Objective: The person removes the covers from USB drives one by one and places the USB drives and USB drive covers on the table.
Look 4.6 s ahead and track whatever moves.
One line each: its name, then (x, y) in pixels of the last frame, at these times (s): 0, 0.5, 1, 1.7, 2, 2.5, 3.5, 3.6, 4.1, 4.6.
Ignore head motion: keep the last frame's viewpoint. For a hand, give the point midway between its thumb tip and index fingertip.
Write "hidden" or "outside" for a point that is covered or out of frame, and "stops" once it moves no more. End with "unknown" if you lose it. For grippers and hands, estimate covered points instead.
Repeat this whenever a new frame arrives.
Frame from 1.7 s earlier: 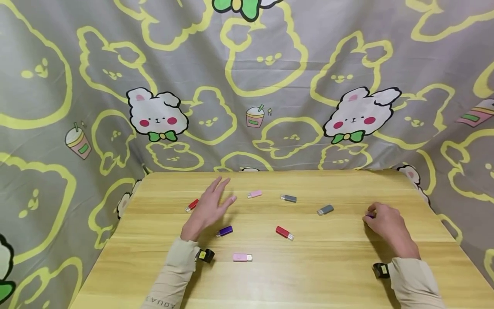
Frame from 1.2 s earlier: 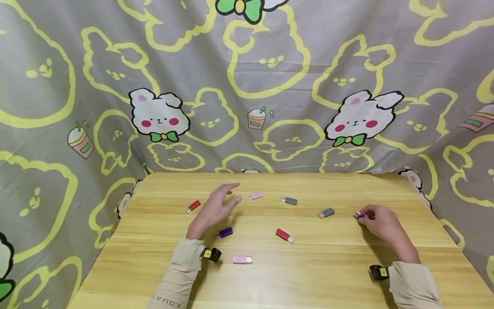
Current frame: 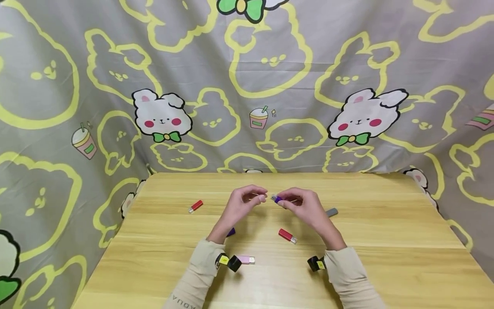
clear USB cover: (273, 197) (270, 200) (270, 202) (263, 196) (253, 192) (253, 196) (256, 202) (257, 202) (263, 207) (269, 203)
left hand: (266, 196) (270, 201) (271, 202) (262, 197) (254, 193) (256, 196) (258, 202) (259, 203) (262, 208) (270, 201)
right hand: (279, 202) (275, 203) (274, 205) (279, 206) (286, 201) (287, 196) (279, 200) (278, 200) (281, 194) (303, 189)

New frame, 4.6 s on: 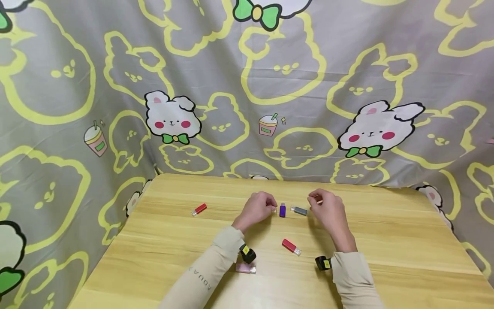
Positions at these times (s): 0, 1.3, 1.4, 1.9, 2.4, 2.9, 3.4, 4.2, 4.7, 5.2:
gray USB drive: (300, 210) (297, 209) (297, 209) (297, 209) (297, 204) (287, 204) (282, 207) stops
clear USB cover: (293, 208) (293, 208) (293, 208) (294, 208) (293, 202) (283, 203) (278, 206) (278, 208) (277, 207) (274, 205)
left hand: (276, 209) (261, 198) (260, 198) (260, 202) (266, 202) (276, 205) (279, 207) (279, 209) (277, 208) (274, 204)
right hand: (310, 199) (301, 207) (300, 208) (297, 211) (298, 207) (287, 207) (282, 210) stops

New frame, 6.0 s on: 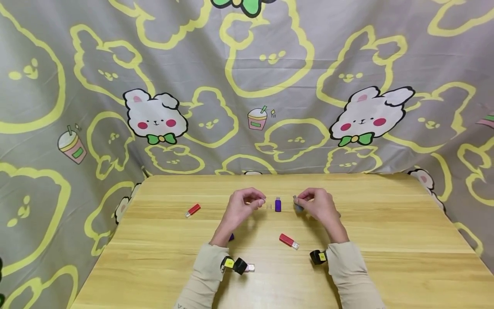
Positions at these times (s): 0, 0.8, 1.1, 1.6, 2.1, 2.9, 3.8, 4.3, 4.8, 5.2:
gray USB drive: (339, 215) (339, 215) (339, 215) (339, 215) (339, 215) (332, 217) (326, 214) (309, 204) (286, 206) (280, 206)
clear USB cover: (264, 201) (269, 206) (280, 202) (291, 207) stops
clear USB cover: hidden hidden hidden (328, 220) (328, 220) (327, 220) (322, 214) (305, 202) (282, 205) (275, 204)
left hand: (265, 202) (271, 206) (282, 203) (292, 208) (292, 207) (244, 192) (249, 195) (255, 196) (272, 203) (278, 206)
right hand: (298, 201) (299, 202) (311, 195) (335, 198) (336, 200) (331, 217) (328, 219) (313, 207) (289, 209) (283, 208)

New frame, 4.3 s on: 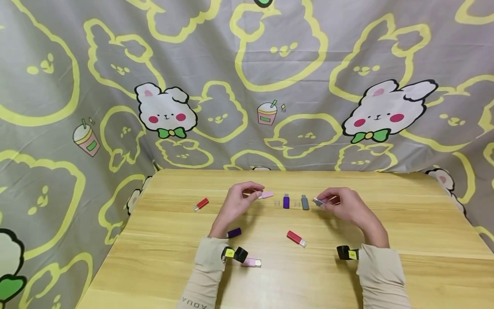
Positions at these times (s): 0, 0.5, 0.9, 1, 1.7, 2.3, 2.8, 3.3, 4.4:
gray USB drive: (319, 203) (295, 204) (288, 204) (287, 205) (288, 206) (286, 208) (300, 206) (321, 198) (326, 204)
clear USB cover: (314, 200) (290, 202) (284, 201) (283, 203) (283, 205) (282, 206) (267, 197) (272, 199) (302, 198)
left hand: (263, 192) (280, 200) (286, 203) (285, 204) (286, 206) (284, 207) (269, 199) (273, 199) (304, 199)
right hand: (323, 205) (298, 206) (291, 205) (291, 205) (291, 209) (289, 210) (305, 209) (323, 198) (336, 198)

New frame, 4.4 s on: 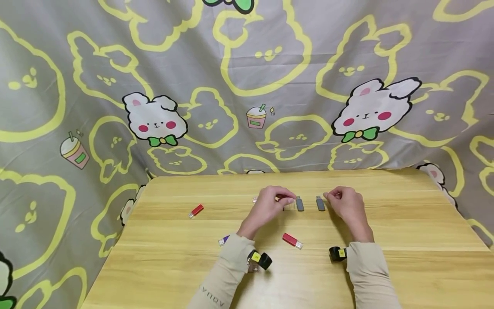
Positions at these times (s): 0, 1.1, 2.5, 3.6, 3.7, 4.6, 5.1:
clear USB cover: (294, 200) (313, 205) hidden hidden hidden hidden hidden
clear USB cover: hidden (254, 201) (254, 201) (252, 201) (252, 200) (258, 195) (261, 192)
left hand: (297, 201) (315, 207) (239, 186) (238, 186) (237, 186) (244, 188) (260, 193)
right hand: (329, 198) (337, 195) (290, 200) (253, 200) (254, 201) unknown

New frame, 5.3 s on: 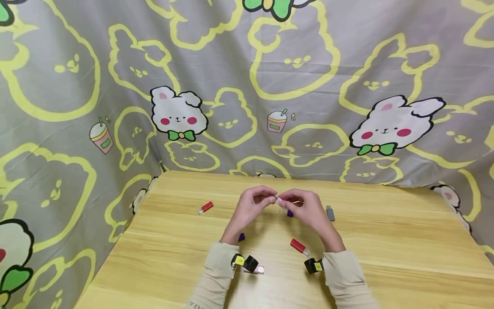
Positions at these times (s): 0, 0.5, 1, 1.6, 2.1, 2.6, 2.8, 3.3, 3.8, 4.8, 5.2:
pink USB drive: (279, 200) (279, 202) (279, 203) (285, 204) (280, 209) (270, 207) stops
clear USB cover: (276, 197) (275, 200) (276, 201) (259, 193) (261, 196) (258, 196) (257, 196) (258, 200) (262, 207) stops
left hand: (276, 197) (277, 199) (277, 200) (259, 192) (262, 195) (260, 195) (259, 196) (259, 200) (263, 207) unknown
right hand: (279, 201) (278, 203) (278, 205) (283, 206) (278, 205) (270, 200) (271, 203) (272, 202) (288, 200) (310, 214) (305, 225)

